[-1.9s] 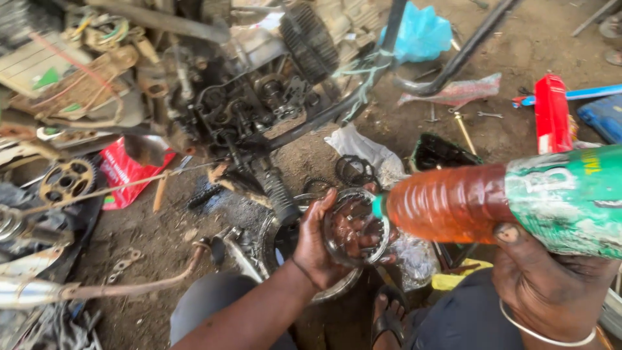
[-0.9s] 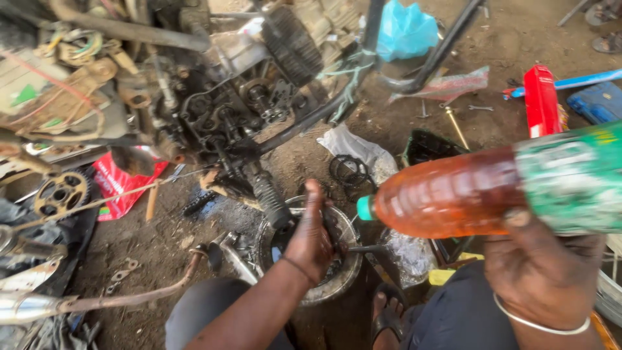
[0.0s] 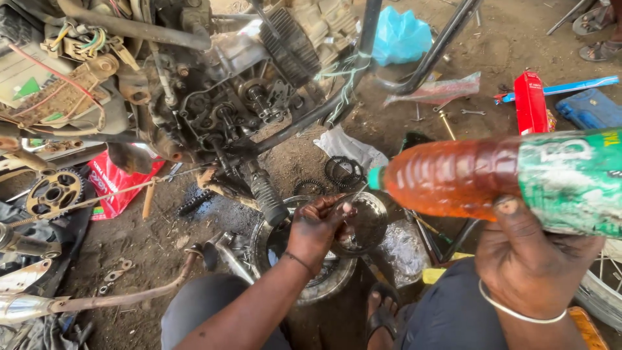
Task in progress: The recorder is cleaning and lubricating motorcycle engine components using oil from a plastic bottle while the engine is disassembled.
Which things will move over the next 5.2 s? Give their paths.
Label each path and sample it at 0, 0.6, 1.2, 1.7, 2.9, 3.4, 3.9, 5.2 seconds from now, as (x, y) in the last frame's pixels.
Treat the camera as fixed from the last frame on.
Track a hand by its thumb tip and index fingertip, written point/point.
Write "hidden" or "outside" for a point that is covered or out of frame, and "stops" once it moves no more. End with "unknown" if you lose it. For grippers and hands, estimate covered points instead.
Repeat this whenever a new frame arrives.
plastic bottle of reddish oil with green cap: (510, 179) (515, 180) (499, 191) (510, 188) hidden hidden (525, 163) outside
stack of metal clutch plate rings: (356, 224) (357, 224) (342, 186) (354, 198) outside outside hidden hidden
left hand: (349, 206)/(350, 201) (334, 196)/(343, 203) (305, 179)/(317, 188) (319, 178)/(331, 189) outside outside outside/(102, 307) (331, 277)/(326, 262)
right hand: (506, 197)/(532, 177) (507, 199)/(541, 180) (475, 218)/(499, 196) (485, 213)/(511, 197) unknown

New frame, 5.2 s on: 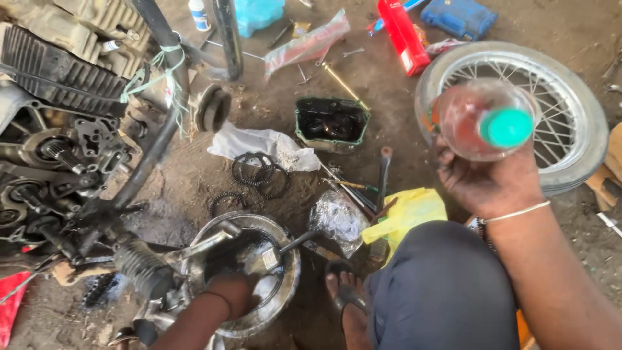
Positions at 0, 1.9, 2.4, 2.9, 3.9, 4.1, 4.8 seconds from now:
plastic bottle of reddish oil with green cap: (483, 121) (307, 184) stops
dark-handled cleaning brush: (282, 251) (282, 251) (282, 251) (282, 251) (263, 263) (237, 269) (231, 284)
small dark metal oil pump: hidden (343, 125) (341, 131) (329, 131) (230, 298) (222, 305) (233, 300)
right hand: (503, 102)/(456, 110) (351, 114)/(359, 117) (342, 133)/(352, 125) (328, 144)/(335, 123) (273, 269)/(265, 254) (242, 276)/(233, 266) (223, 294)/(225, 281)

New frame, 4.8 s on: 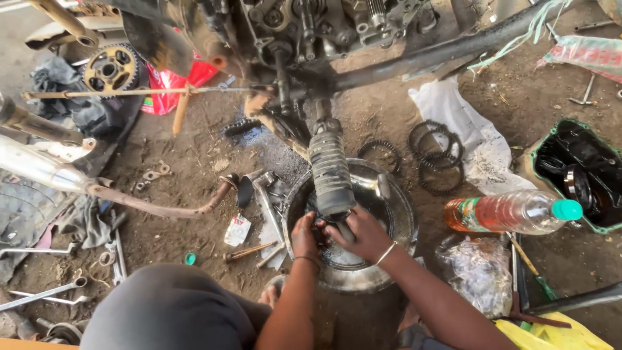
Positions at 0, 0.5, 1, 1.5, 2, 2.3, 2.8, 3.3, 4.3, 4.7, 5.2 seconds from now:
dark-handled cleaning brush: (342, 227) (349, 210) (383, 234) (376, 247) (372, 249) (355, 256) (356, 251) (387, 247) (389, 226) (377, 223) (362, 231)
small dark metal oil pump: (319, 231) (317, 230) (323, 226) (327, 226) (330, 227) (329, 231) (327, 231) (335, 229) (331, 224) (319, 212) (323, 221)
left hand: (310, 214)/(315, 214) (298, 214)/(312, 214) (303, 208)/(321, 206) (314, 206)/(327, 202) (317, 204)/(331, 201) (314, 205)/(328, 201) (315, 208)/(332, 207) (316, 200)/(331, 201) (308, 196)/(323, 203) (326, 207)/(319, 199) (308, 200)/(313, 196)
right hand: (331, 230)/(340, 219) (334, 215)/(336, 209) (359, 230)/(354, 222) (362, 242)/(362, 235) (364, 239)/(360, 235) (358, 243)/(356, 240) (353, 241)/(352, 237) (373, 240)/(370, 237) (379, 222)/(377, 217) (361, 221)/(360, 212) (355, 232)/(355, 222)

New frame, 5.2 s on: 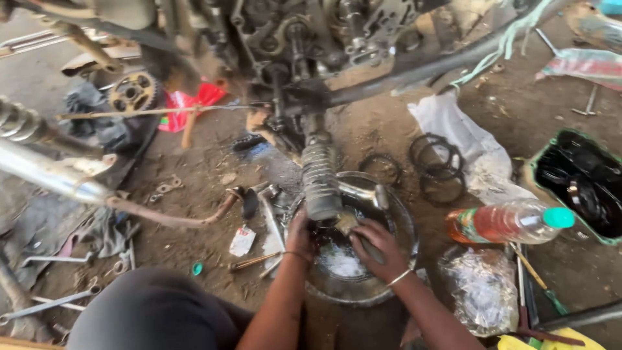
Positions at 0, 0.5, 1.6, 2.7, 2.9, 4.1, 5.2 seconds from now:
dark-handled cleaning brush: (362, 239) (386, 234) (387, 252) (379, 256) (388, 245) (399, 244) (390, 253)
small dark metal oil pump: (324, 229) (327, 232) (337, 242) (338, 241) (340, 241) (330, 229) (333, 229)
left hand: (308, 208)/(314, 205) (314, 211)/(326, 206) (322, 213)/(337, 211) (323, 209)/(340, 213) (322, 209)/(339, 211) (310, 208)/(340, 209) (298, 205)/(361, 190)
right hand: (353, 239)/(354, 230) (370, 229)/(369, 223) (366, 249)/(364, 244) (368, 245)/(365, 238) (367, 233)/(365, 228) (396, 241)/(394, 235) (377, 248)/(375, 242)

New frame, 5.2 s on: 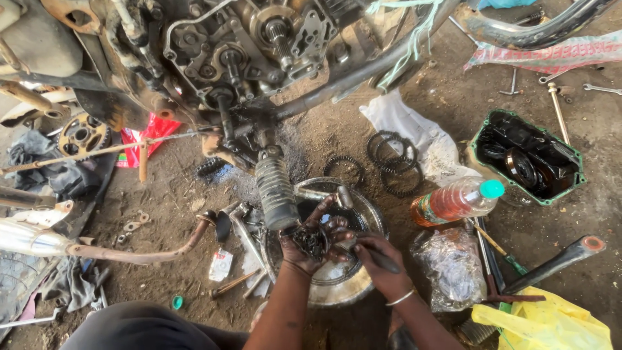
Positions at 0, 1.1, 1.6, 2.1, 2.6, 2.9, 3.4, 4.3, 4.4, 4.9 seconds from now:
dark-handled cleaning brush: (369, 253) (315, 270) stops
small dark metal oil pump: (311, 240) (348, 261) (359, 277) (366, 276) (376, 280) (376, 273) (384, 281) (395, 301) (394, 301) (371, 264)
left hand: (273, 224)/(332, 197) (323, 213)/(373, 210) (332, 208)/(411, 190) (339, 210)/(416, 187) (344, 206)/(421, 199) (334, 205)/(419, 186) (336, 203)/(424, 182) (334, 207)/(438, 177) (332, 206)/(436, 177) (363, 234)/(377, 245)
right hand: (357, 250)/(355, 244) (355, 294)/(344, 264) (378, 329)/(364, 293) (385, 342)/(380, 299) outside/(363, 255) (405, 318)/(375, 238) (412, 344)/(383, 244) outside/(403, 285) outside/(403, 287) (434, 331)/(422, 251)

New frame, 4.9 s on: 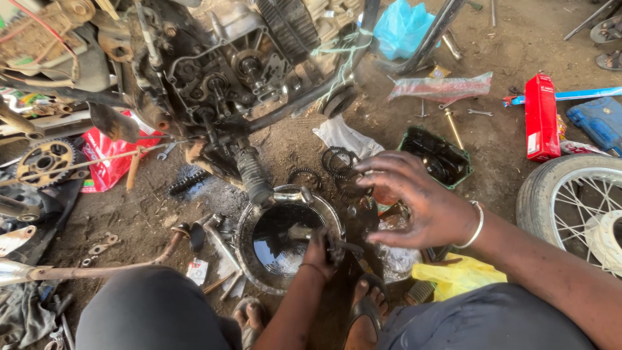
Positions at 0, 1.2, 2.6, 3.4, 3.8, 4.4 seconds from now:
plastic bottle of reddish oil with green cap: (387, 197) (387, 197) (387, 197) (397, 198) (443, 196) (392, 230)
small dark metal oil pump: (333, 249) (296, 268) hidden (301, 245) (305, 244) (305, 231)
small thin black gasket: (363, 179) (494, 194) (529, 301) (490, 299) stops
left hand: (325, 224)/(337, 233) (302, 258)/(304, 264) unknown
right hand: (374, 245)/(359, 184) (472, 208)/(506, 178) (526, 314)/(554, 309) (393, 202)/(385, 187) (446, 205)/(452, 202) (349, 239)/(367, 219)

